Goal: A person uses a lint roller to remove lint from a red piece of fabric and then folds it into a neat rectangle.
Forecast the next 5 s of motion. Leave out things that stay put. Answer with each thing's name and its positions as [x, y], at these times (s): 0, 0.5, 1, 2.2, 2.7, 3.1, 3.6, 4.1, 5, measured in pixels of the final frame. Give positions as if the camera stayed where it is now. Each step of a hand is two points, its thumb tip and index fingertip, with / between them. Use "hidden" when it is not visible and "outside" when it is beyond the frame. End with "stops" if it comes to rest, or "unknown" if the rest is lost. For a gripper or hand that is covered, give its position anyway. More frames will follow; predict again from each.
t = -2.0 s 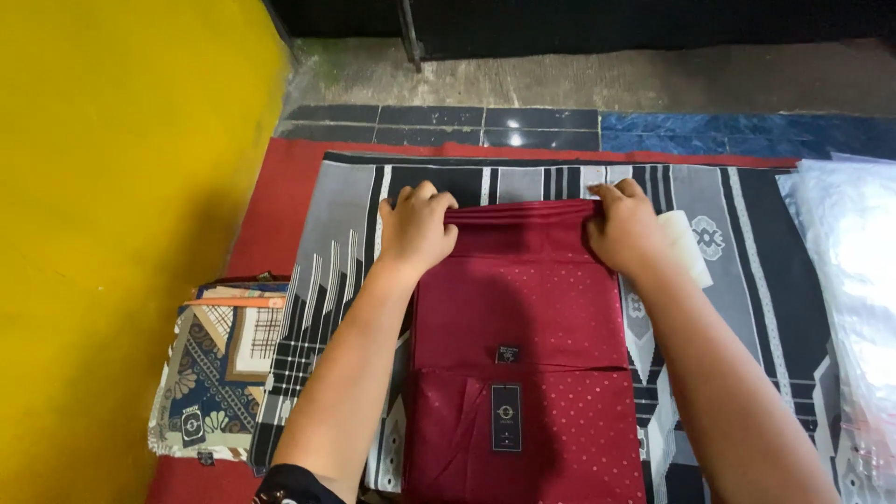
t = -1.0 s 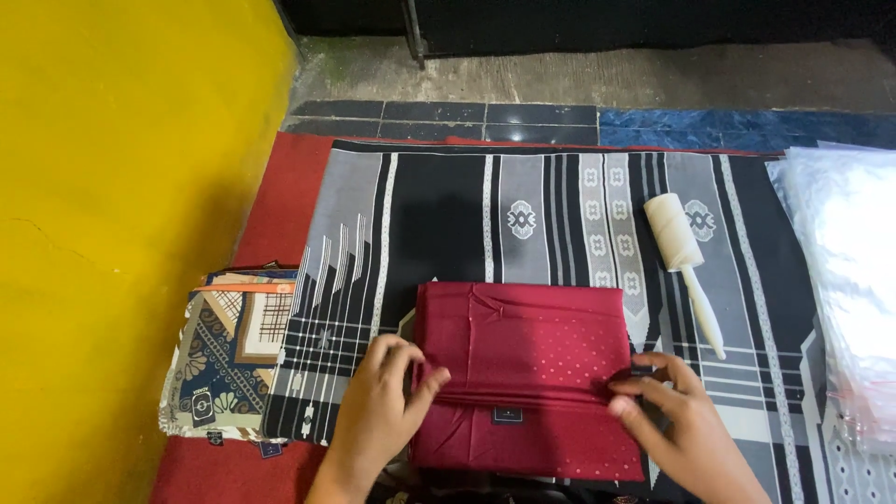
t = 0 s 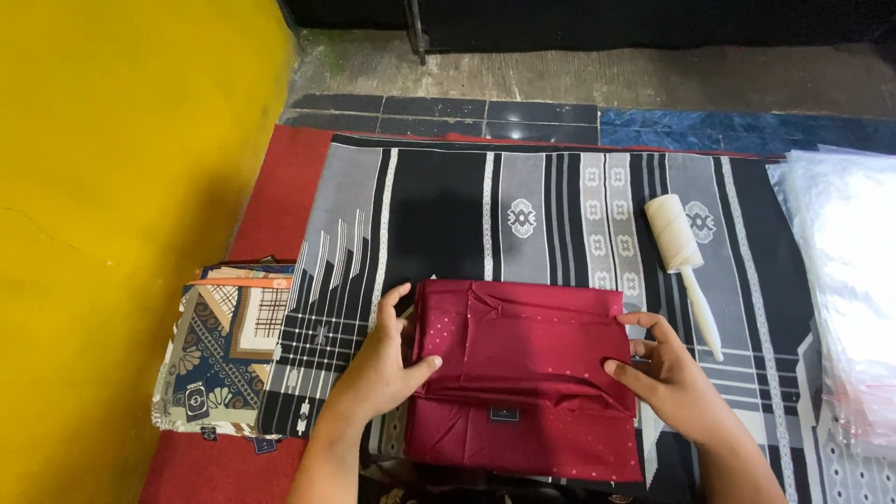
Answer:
red dotted fabric: [522, 375] [553, 186] [525, 275] [525, 351] [527, 353] [524, 301] [525, 288] [525, 296] [525, 296]
white lint roller: [679, 249] [679, 249] [679, 249] [679, 249] [679, 249] [679, 249] [679, 249] [679, 249] [626, 343]
left hand: [430, 364]/[405, 285] [441, 227]/[420, 165] [438, 282]/[417, 235] [426, 386]/[417, 324] [446, 232]/[445, 222] [456, 169]/[453, 166] [502, 318]/[507, 267] [530, 369]/[515, 307] [556, 389]/[569, 385]
right hand: [612, 368]/[614, 319] [647, 229]/[695, 182] [614, 297]/[629, 264] [611, 359]/[609, 331] [594, 233]/[586, 227] [603, 172]/[595, 166] [530, 283]/[526, 246] [535, 372]/[538, 316] [666, 370]/[666, 353]

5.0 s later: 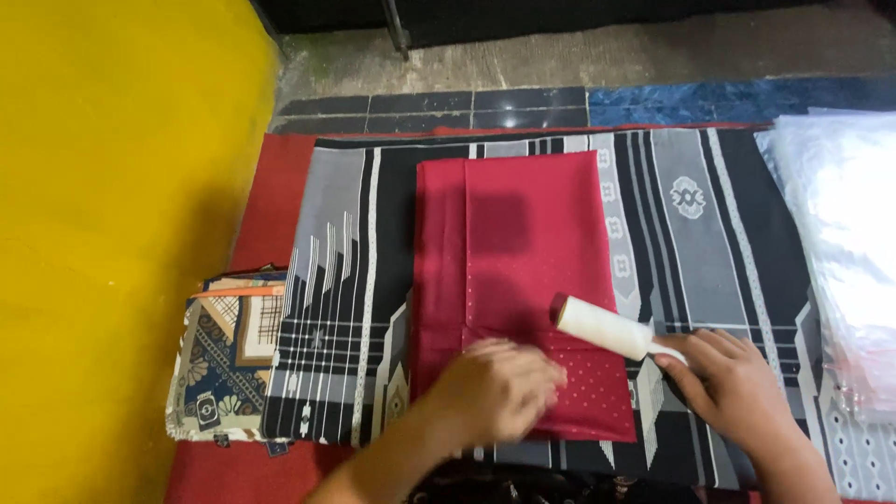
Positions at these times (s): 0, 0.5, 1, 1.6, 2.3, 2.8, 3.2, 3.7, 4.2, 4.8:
white lint roller: [620, 333] [610, 439] [616, 435] [624, 394] [600, 387] [562, 381] [527, 383] [494, 418] [459, 390] [456, 406]
left hand: [547, 386]/[561, 380] [596, 306]/[606, 278] [595, 310]/[605, 282] [595, 313]/[605, 284] [564, 255]/[578, 234] [451, 223]/[480, 210] [426, 212]/[457, 201] [411, 215]/[452, 200] [387, 202]/[434, 191] [391, 201]/[435, 192]
right hand: [660, 359]/[660, 341] [659, 454]/[648, 440] [666, 457]/[651, 441] [674, 420]/[660, 401] [648, 404]/[634, 392] [614, 402]/[597, 382] [582, 399]/[562, 384] [546, 421]/[531, 415] [514, 397]/[491, 388] [510, 407]/[492, 400]

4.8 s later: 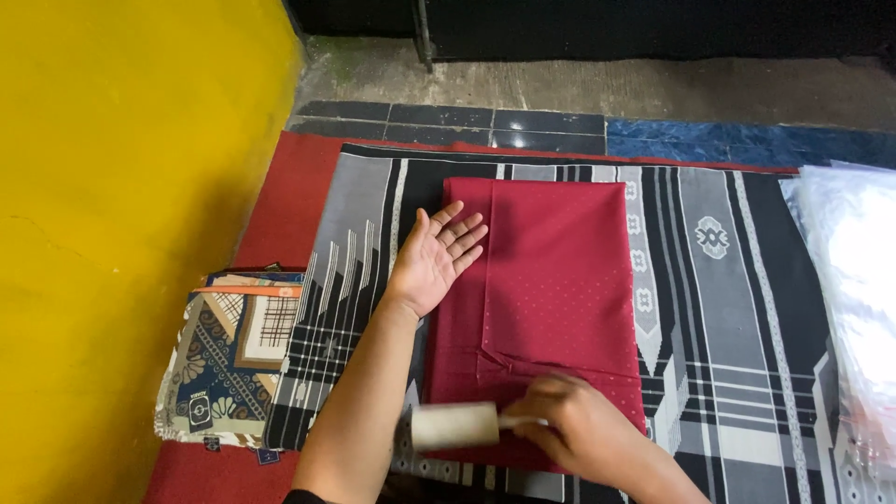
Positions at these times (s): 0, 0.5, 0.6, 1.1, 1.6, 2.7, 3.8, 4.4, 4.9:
white lint roller: [470, 424] [464, 406] [476, 358] [479, 377] [472, 397] [491, 344] [575, 433] [643, 408] [620, 388]
left hand: [419, 211]/[461, 206] [419, 213]/[461, 205] [421, 215]/[461, 206] [427, 215]/[463, 208] [428, 216]/[464, 208] [438, 219]/[465, 212] [481, 242]/[483, 219] [527, 296]/[531, 257] [600, 503]/[641, 499]
right hand: [526, 430]/[508, 421] [516, 419]/[500, 409] [525, 382]/[513, 365] [530, 397]/[516, 384] [526, 407]/[506, 401] [541, 368]/[525, 350] [625, 451]/[609, 433] [694, 448]/[680, 422] [671, 414]/[658, 395]

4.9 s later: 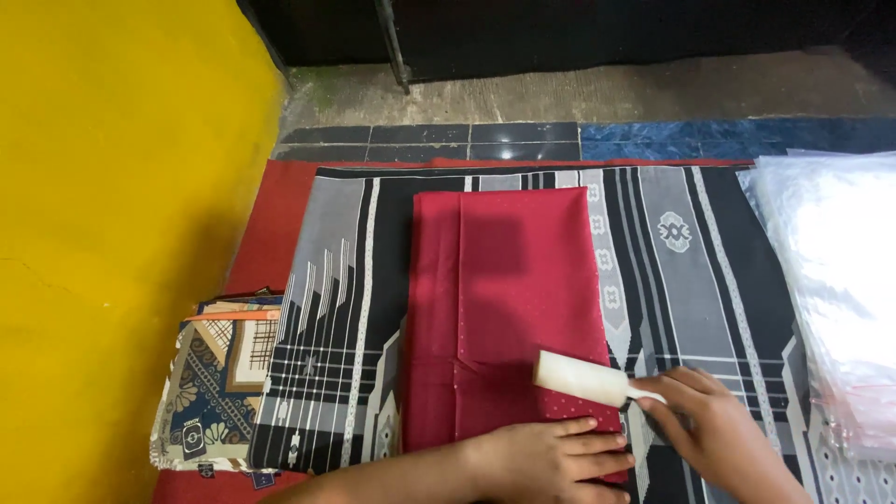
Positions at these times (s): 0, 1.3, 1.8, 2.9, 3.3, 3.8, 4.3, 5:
white lint roller: [598, 384] [570, 261] [519, 272] [495, 217] [461, 372] [463, 218] [440, 394] [452, 200]
left hand: [582, 501]/[622, 493] [580, 501]/[619, 495] [585, 499]/[623, 482] [596, 494]/[626, 475] [586, 485]/[626, 474] [584, 485]/[600, 476] [585, 474]/[621, 469] [585, 489]/[625, 467]
right hand: [647, 406]/[635, 388] [611, 295]/[605, 275] [559, 290]/[553, 276] [528, 236]/[525, 224] [517, 385]/[503, 368] [500, 237]/[493, 223] [492, 400]/[471, 386] [485, 222]/[482, 210]

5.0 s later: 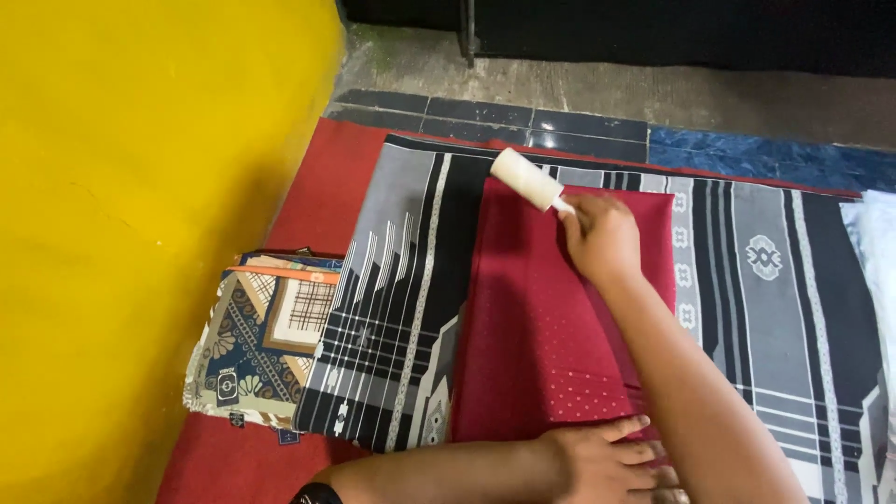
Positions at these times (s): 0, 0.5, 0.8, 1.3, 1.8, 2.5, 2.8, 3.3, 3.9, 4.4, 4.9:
white lint roller: [536, 188] [555, 375] [603, 206] [614, 398] [686, 210] [655, 355] [706, 228] [616, 385] [673, 211] [583, 335] [601, 250]
right hand: [568, 216]/[567, 203] [608, 394]/[591, 372] [639, 234]/[635, 222] [663, 429]/[651, 407] [718, 241]/[721, 231] [702, 379]/[696, 368] [740, 262]/[740, 250] [668, 413]/[653, 392] [704, 250]/[707, 238] [631, 359]/[626, 346] [644, 279]/[641, 264]

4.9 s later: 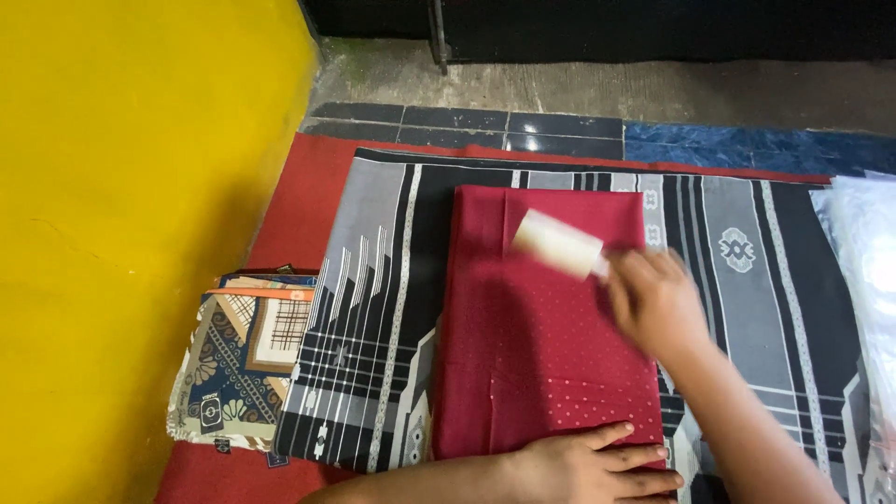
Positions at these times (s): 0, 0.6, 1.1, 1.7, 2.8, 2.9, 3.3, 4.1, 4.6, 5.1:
white lint roller: [573, 252] [568, 196] [501, 357] [509, 298] [486, 372] [486, 317] [510, 184] [525, 187] [536, 364] [584, 189]
left hand: outside/[669, 498] outside/[674, 499] [624, 492]/[672, 483] [619, 499]/[671, 491] [609, 493]/[653, 487] [621, 489]/[665, 481] [619, 478]/[653, 477] [613, 495]/[644, 487] [617, 488]/[661, 483] outside
right hand: [617, 277]/[612, 263] [606, 222]/[600, 213] [547, 368]/[539, 356] [555, 321]/[553, 302] [537, 385]/[518, 371] [533, 332]/[519, 316] [545, 207]/[544, 197] [558, 208]/[558, 202] [586, 378]/[573, 365] [614, 216]/[615, 203]

